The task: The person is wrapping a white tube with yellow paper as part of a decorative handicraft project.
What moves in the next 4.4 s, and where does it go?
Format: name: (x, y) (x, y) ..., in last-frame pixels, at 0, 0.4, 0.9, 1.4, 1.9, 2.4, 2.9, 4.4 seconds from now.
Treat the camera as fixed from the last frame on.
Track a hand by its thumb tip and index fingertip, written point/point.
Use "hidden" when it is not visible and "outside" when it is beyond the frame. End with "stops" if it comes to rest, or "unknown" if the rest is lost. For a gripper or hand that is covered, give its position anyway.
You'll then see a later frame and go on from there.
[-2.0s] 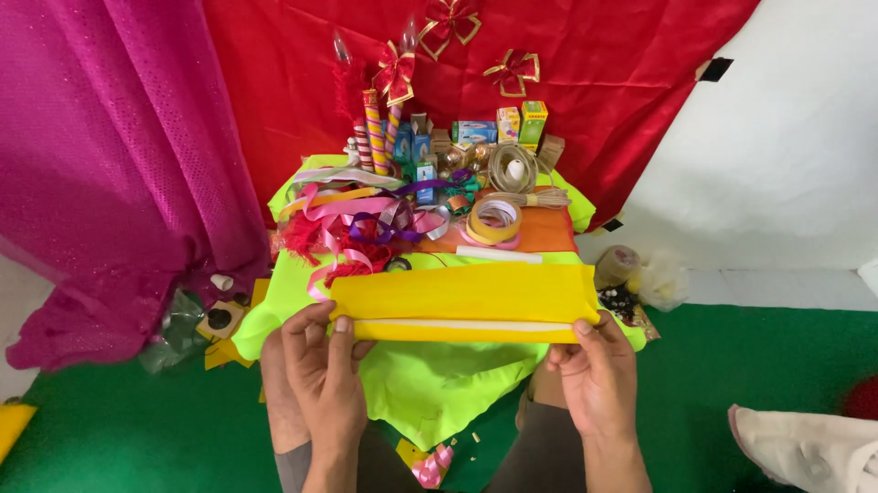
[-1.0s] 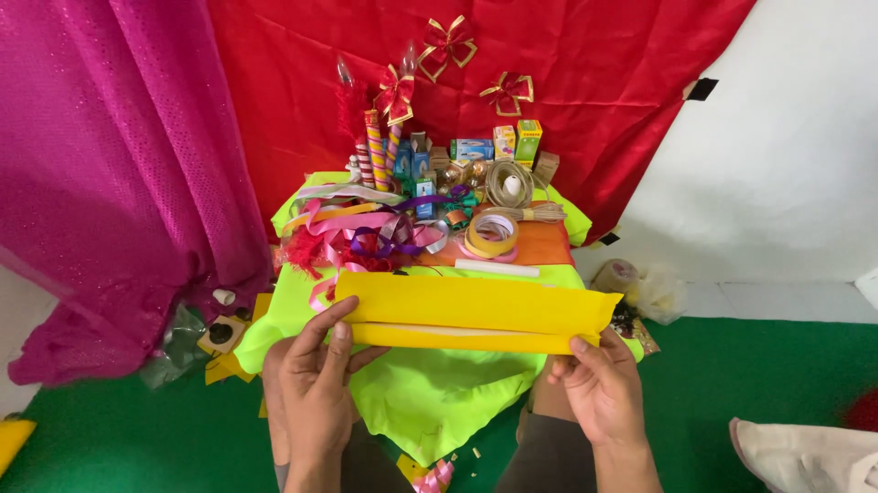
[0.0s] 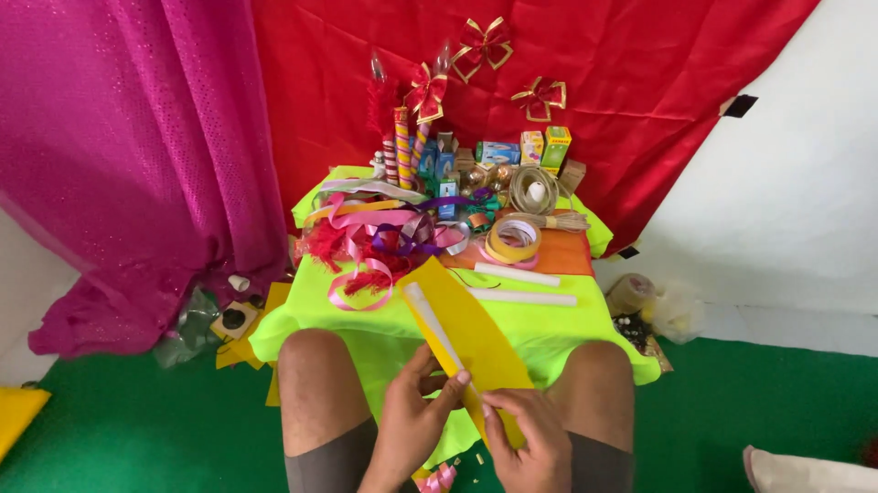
yellow paper sheet: (469, 342) (464, 358) (457, 356) (471, 413) (452, 357) (439, 357) (478, 349) (482, 221)
long white tube: (460, 367) (465, 381) (533, 377) (557, 362) (561, 383) (489, 400) (466, 395) (465, 240)
left hand: (465, 379)/(460, 349) (461, 391)/(470, 369) (430, 377)/(452, 365) (430, 402)/(458, 375) (414, 362)/(413, 343) (445, 397)/(435, 339) (464, 374)/(466, 349) (397, 230)/(398, 222)
right hand: (488, 412)/(490, 397) (465, 418)/(472, 385) (538, 388)/(522, 368) (546, 378)/(534, 353) (535, 381)/(538, 365) (496, 415)/(492, 389) (462, 416)/(470, 390) (518, 246)/(522, 231)

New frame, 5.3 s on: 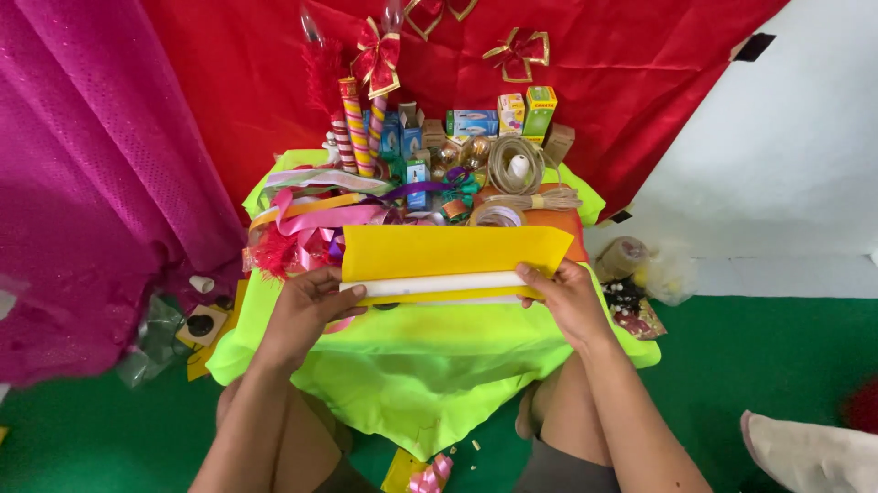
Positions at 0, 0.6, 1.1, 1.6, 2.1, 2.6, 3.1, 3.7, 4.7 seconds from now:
yellow paper sheet: (453, 257) (464, 280) (463, 292) (468, 309) (463, 299) (463, 297) (449, 290) (439, 308) (419, 316)
long white tube: (442, 285) (453, 306) (455, 317) (457, 333) (452, 325) (453, 316) (440, 317) (432, 321) (398, 320)
left hand: (361, 292)/(358, 281) (374, 317)/(366, 308) (375, 319)/(366, 313) (376, 340)/(367, 331) (370, 320)/(364, 317) (372, 322)/(366, 316) (355, 316)/(347, 303) (400, 344)/(393, 316) (372, 308)/(373, 294)
right hand: (520, 268)/(522, 267) (530, 295)/(533, 296) (533, 307)/(536, 312) (540, 323)/(540, 318) (529, 318)/(533, 319) (540, 306)/(545, 302) (520, 321)/(521, 309) (515, 327)/(514, 314) (503, 318)/(511, 319)

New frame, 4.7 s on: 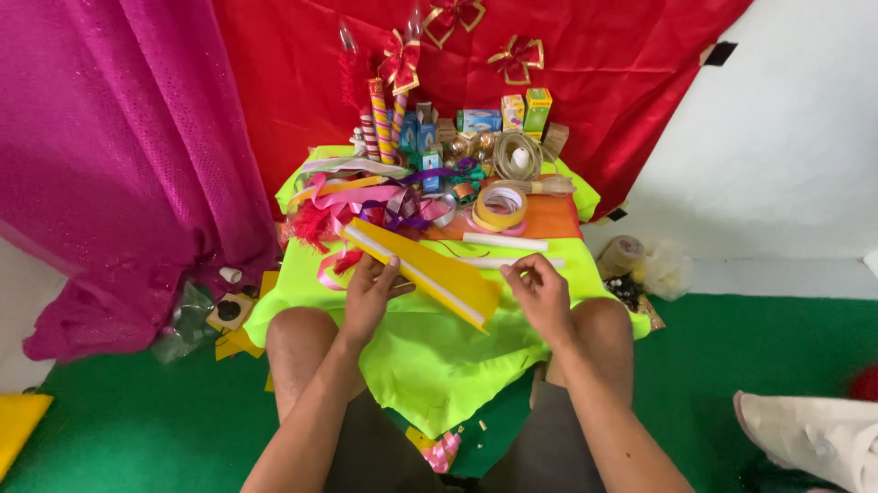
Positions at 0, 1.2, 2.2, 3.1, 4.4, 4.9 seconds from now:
yellow paper sheet: (432, 273) (451, 312) (453, 287) (455, 288) (443, 192) (436, 185)
long white tube: (414, 275) (449, 315) (448, 311) (440, 301) (430, 198) (424, 190)
left hand: (393, 261)/(393, 254) (440, 304)/(439, 287) (447, 313)/(444, 294) (439, 302)/(433, 283) (423, 184)/(425, 180) (418, 184)/(418, 180)
right hand: (503, 274)/(510, 276) (452, 325)/(455, 305) (453, 329)/(455, 309) (442, 332)/(456, 294) (453, 208)/(454, 200) (447, 220)/(450, 200)

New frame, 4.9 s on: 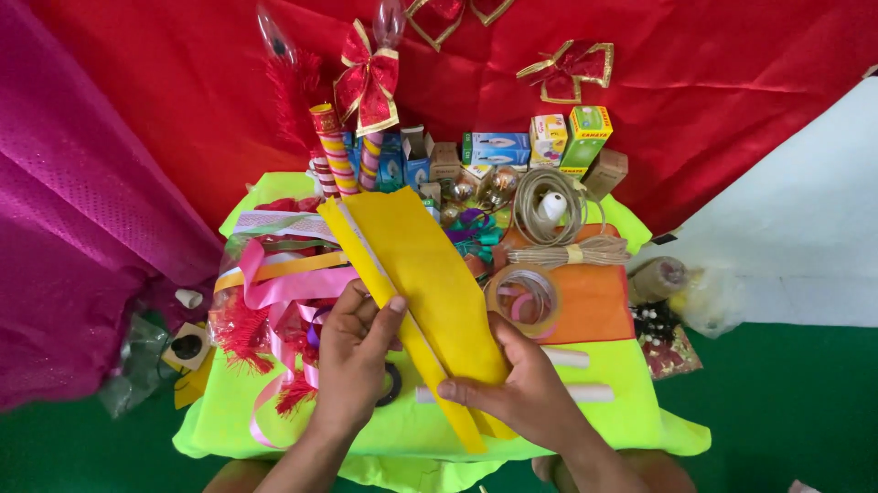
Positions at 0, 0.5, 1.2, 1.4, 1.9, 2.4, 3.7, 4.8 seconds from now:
yellow paper sheet: (428, 308) (429, 317) (465, 415) (463, 413) (475, 382) (495, 315) (490, 312) (453, 405)
long white tube: (407, 318) (408, 328) (454, 406) (449, 399) (465, 364) (495, 297) (490, 295) (438, 398)
left hand: (398, 305)/(398, 291) (393, 305)/(403, 284) (469, 416)/(483, 392) (466, 411)/(480, 389) (468, 385)/(472, 337) (404, 342)/(398, 303) (391, 339)/(388, 300) (451, 401)/(459, 372)
right hand: (445, 394)/(451, 329) (446, 401)/(446, 330) (525, 330)/(534, 303) (518, 346)/(529, 319) (544, 312)/(552, 300) (615, 268)/(613, 262) (611, 274)/(601, 252) (517, 335)/(510, 315)

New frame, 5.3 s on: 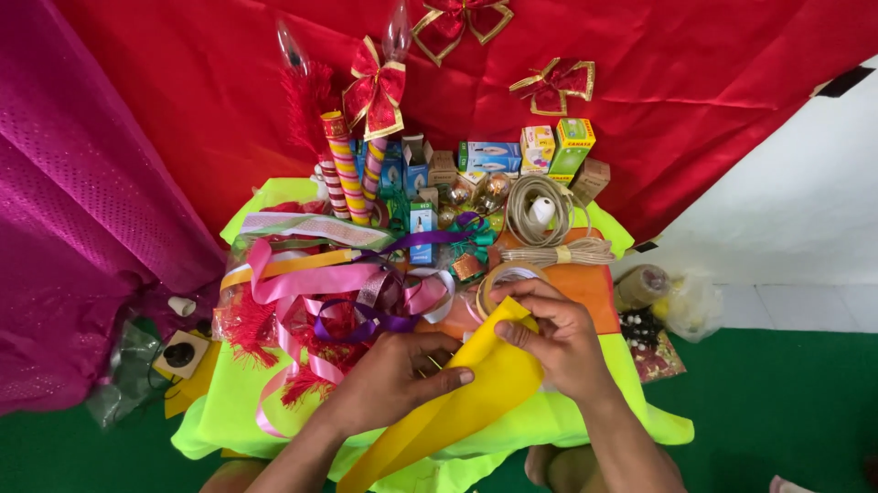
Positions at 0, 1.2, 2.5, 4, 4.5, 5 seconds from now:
yellow paper sheet: (456, 394) (445, 326) (422, 295) (426, 296) (397, 272) (350, 263)
long white tube: (442, 388) (428, 346) (419, 320) (423, 313) (390, 298) (358, 286)
left hand: (463, 380)/(468, 365) (426, 312)/(436, 301) (401, 300)/(410, 293) (424, 322)/(419, 285) (384, 298)/(375, 266) (349, 287)/(337, 259)
right hand: (499, 331)/(494, 321) (452, 361)/(460, 342) (428, 371)/(432, 343) (436, 363)/(440, 334) (444, 344)/(444, 330) (454, 335)/(457, 314)

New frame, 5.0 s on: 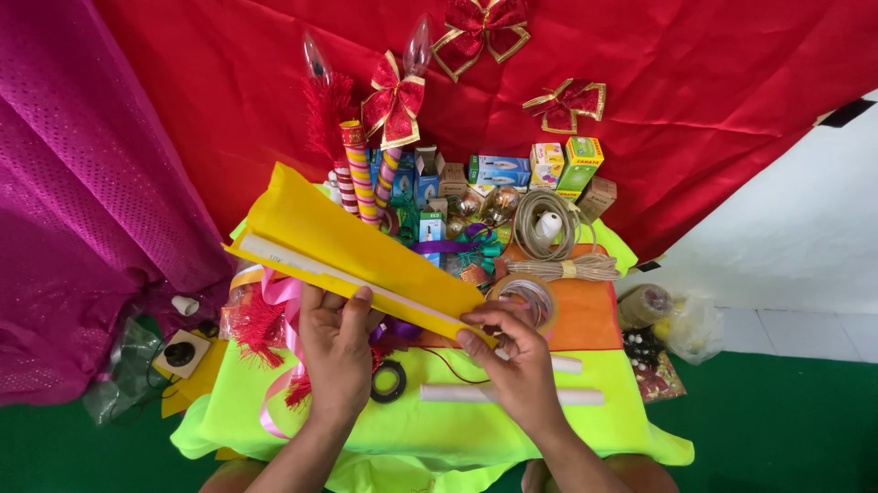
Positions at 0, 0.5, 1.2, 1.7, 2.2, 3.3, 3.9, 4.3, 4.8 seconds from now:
yellow paper sheet: (364, 267) (365, 266) (354, 273) (378, 282) (382, 276) (408, 281) (394, 281) stops
long white tube: (370, 290) (369, 293) (357, 308) (375, 299) (378, 299) (393, 290) (382, 292) stops
left hand: (362, 291)/(351, 263) (364, 299)/(359, 275) (360, 323)/(346, 289) (378, 307)/(370, 280) (378, 305)/(370, 280) (395, 306)/(393, 267) (386, 304)/(379, 270) (367, 293)/(379, 270) (361, 290)/(372, 272)
right hand: (463, 342)/(465, 321) (484, 336)/(472, 321) (491, 346)/(479, 336) (495, 340)/(492, 321) (481, 346)/(479, 322) (488, 343)/(490, 319) (473, 352)/(472, 334) stops

